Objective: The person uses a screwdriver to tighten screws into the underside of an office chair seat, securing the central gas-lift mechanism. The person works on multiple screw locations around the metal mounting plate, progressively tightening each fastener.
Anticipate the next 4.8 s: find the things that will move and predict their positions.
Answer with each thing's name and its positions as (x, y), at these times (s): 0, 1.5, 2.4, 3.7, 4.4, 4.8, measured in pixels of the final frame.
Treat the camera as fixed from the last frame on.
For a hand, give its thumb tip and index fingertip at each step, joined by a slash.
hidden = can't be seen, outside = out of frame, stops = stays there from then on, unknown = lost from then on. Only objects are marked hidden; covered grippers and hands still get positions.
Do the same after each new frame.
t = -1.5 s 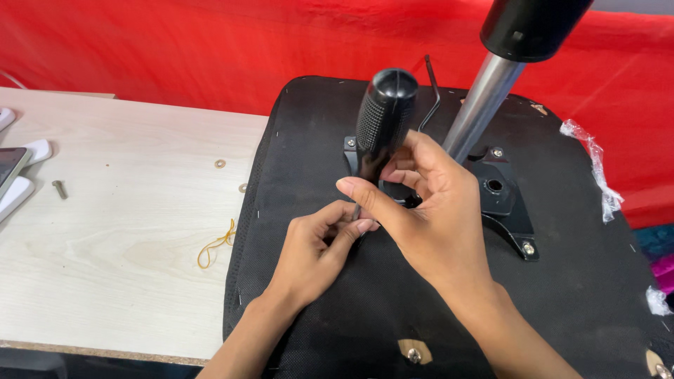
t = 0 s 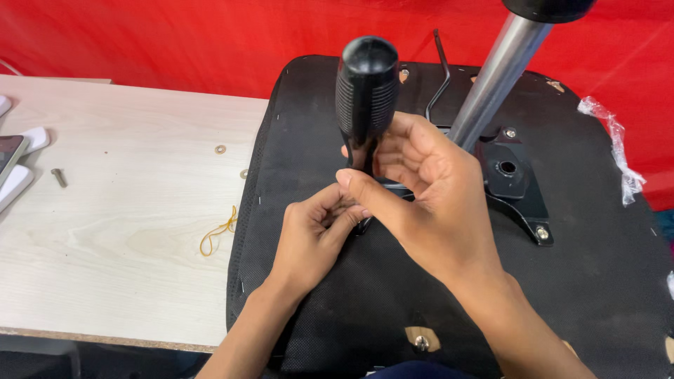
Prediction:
black-handled screwdriver: (363, 142) (390, 122) (403, 141) (401, 130) (371, 125) (371, 126)
silver screw: hidden (358, 233) hidden hidden (374, 228) (371, 227)
left hand: (363, 206)/(367, 196) (368, 206)/(385, 190) (373, 208)/(386, 203) (375, 212)/(380, 206) (375, 210)/(380, 203) (370, 210)/(376, 210)
right hand: (350, 177)/(359, 127) (380, 163)/(376, 122) (363, 180)/(372, 118) (369, 169)/(400, 124) (359, 170)/(358, 130) (356, 175)/(357, 141)

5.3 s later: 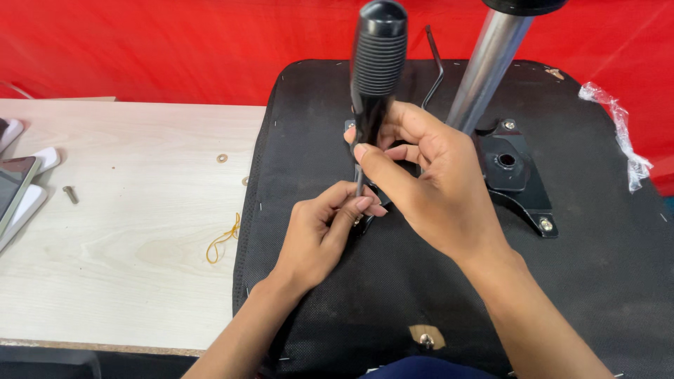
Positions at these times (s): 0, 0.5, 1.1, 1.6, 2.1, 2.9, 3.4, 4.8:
black-handled screwdriver: (371, 114) (355, 124) (377, 121) (374, 111) (388, 115) (364, 110) (387, 120) (355, 135)
left hand: (366, 198)/(375, 197) (368, 205)/(364, 203) (366, 207)/(374, 198) (371, 206)/(371, 190) (367, 213)/(371, 190) (365, 208)/(378, 194) (366, 207)/(371, 200) (373, 208)/(373, 198)
right hand: (362, 155)/(357, 131) (351, 168)/(357, 141) (340, 156)/(352, 128) (359, 146)/(370, 89) (352, 155)/(365, 101) (356, 152)/(363, 98) (348, 159)/(362, 114) (342, 176)/(363, 101)

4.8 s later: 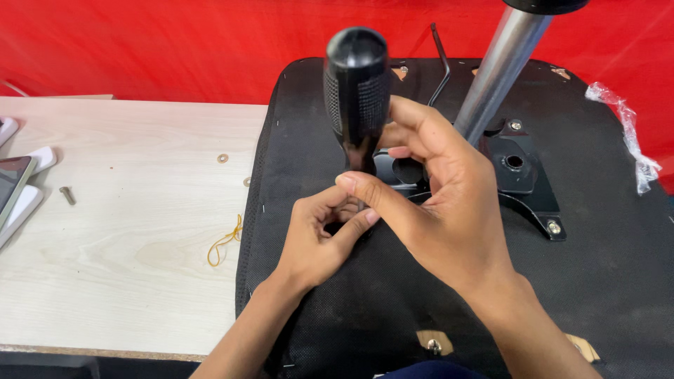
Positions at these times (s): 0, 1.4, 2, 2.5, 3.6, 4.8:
black-handled screwdriver: (359, 137) (380, 131) (373, 152) (409, 154) (420, 149) (375, 129)
left hand: (376, 211)/(376, 201) (369, 209)/(367, 200) (368, 212)/(370, 203) (361, 218)/(373, 191) (358, 211)/(370, 202) (364, 218)/(383, 201)
right hand: (347, 180)/(369, 103) (359, 172)/(363, 148) (350, 193)/(362, 160) (356, 189)/(359, 160) (345, 171)/(357, 136) (334, 168)/(342, 161)

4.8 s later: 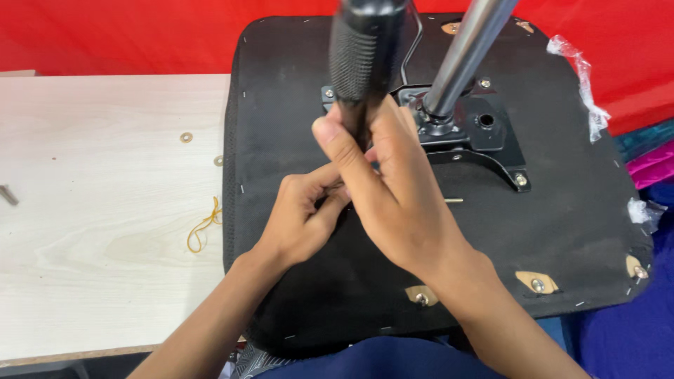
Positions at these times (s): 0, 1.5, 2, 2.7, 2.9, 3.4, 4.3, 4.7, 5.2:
black-handled screwdriver: (358, 97) (352, 94) (367, 95) (359, 68) (368, 71) (389, 70) (381, 84) (392, 80) (368, 89)
left hand: (347, 188)/(364, 170) (347, 188)/(354, 182) (353, 191)/(366, 184) (354, 193)/(362, 168) (354, 190)/(358, 167) (357, 193)/(345, 177) (360, 200)/(348, 185) (353, 199)/(349, 177) (344, 190)/(339, 169)
right hand: (325, 135)/(330, 129) (360, 144)/(357, 80) (355, 139)/(394, 90) (367, 113)/(374, 47) (352, 113)/(374, 35) (360, 114)/(385, 33) (355, 133)/(396, 38) (358, 125)/(389, 38) (341, 134)/(343, 87)

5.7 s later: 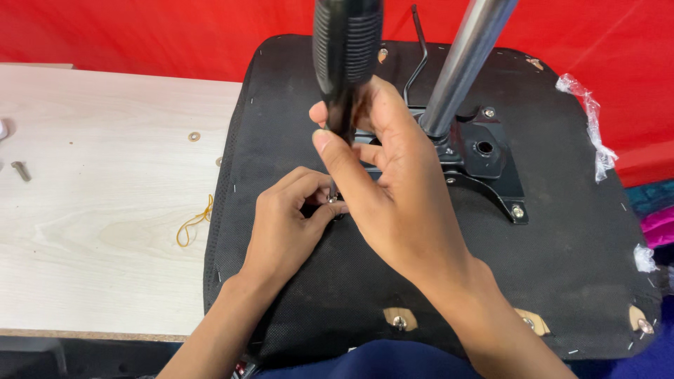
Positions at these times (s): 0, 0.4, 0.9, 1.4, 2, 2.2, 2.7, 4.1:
black-handled screwdriver: (341, 95) (332, 97) (373, 89) (484, 54) (647, 125) (626, 168) (538, 253) (495, 267)
silver screw: (334, 200) (339, 201) (340, 206) (319, 178) stops
silver screw: (399, 322) (399, 322) (399, 322) (399, 322) (399, 322) (399, 322) (399, 322) (407, 311)
left hand: (344, 206)/(335, 191) (341, 211)/(341, 188) (348, 215)/(349, 187) (323, 170)/(321, 160) (338, 170)/(330, 153) (373, 217)/(375, 204) (402, 295)/(398, 278) (406, 331)/(402, 312)
right hand: (316, 138)/(324, 79) (321, 152)/(353, 72) (358, 139)/(375, 69) (456, 98)/(496, 29) (667, 115)/(662, 84) (655, 144)/(636, 135) (501, 240)/(524, 276) (458, 248)/(490, 290)

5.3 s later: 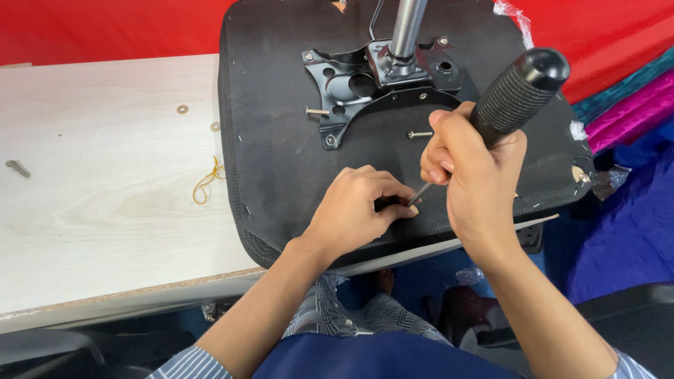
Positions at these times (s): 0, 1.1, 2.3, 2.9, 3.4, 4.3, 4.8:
black-handled screwdriver: (479, 135) (462, 123) (465, 130) (464, 142) (458, 139) (470, 133) (458, 124)
left hand: (413, 213)/(412, 199) (411, 213)/(408, 203) (413, 216)/(409, 198) (416, 215)/(411, 200) (410, 212)/(409, 201) (423, 205)/(432, 194) (421, 200)/(423, 197)
right hand: (440, 114)/(454, 149) (426, 105)/(443, 147) (408, 123)/(435, 156) (406, 146)/(439, 178) (406, 107)/(427, 134) (474, 142)/(472, 151) (462, 91)/(471, 91)

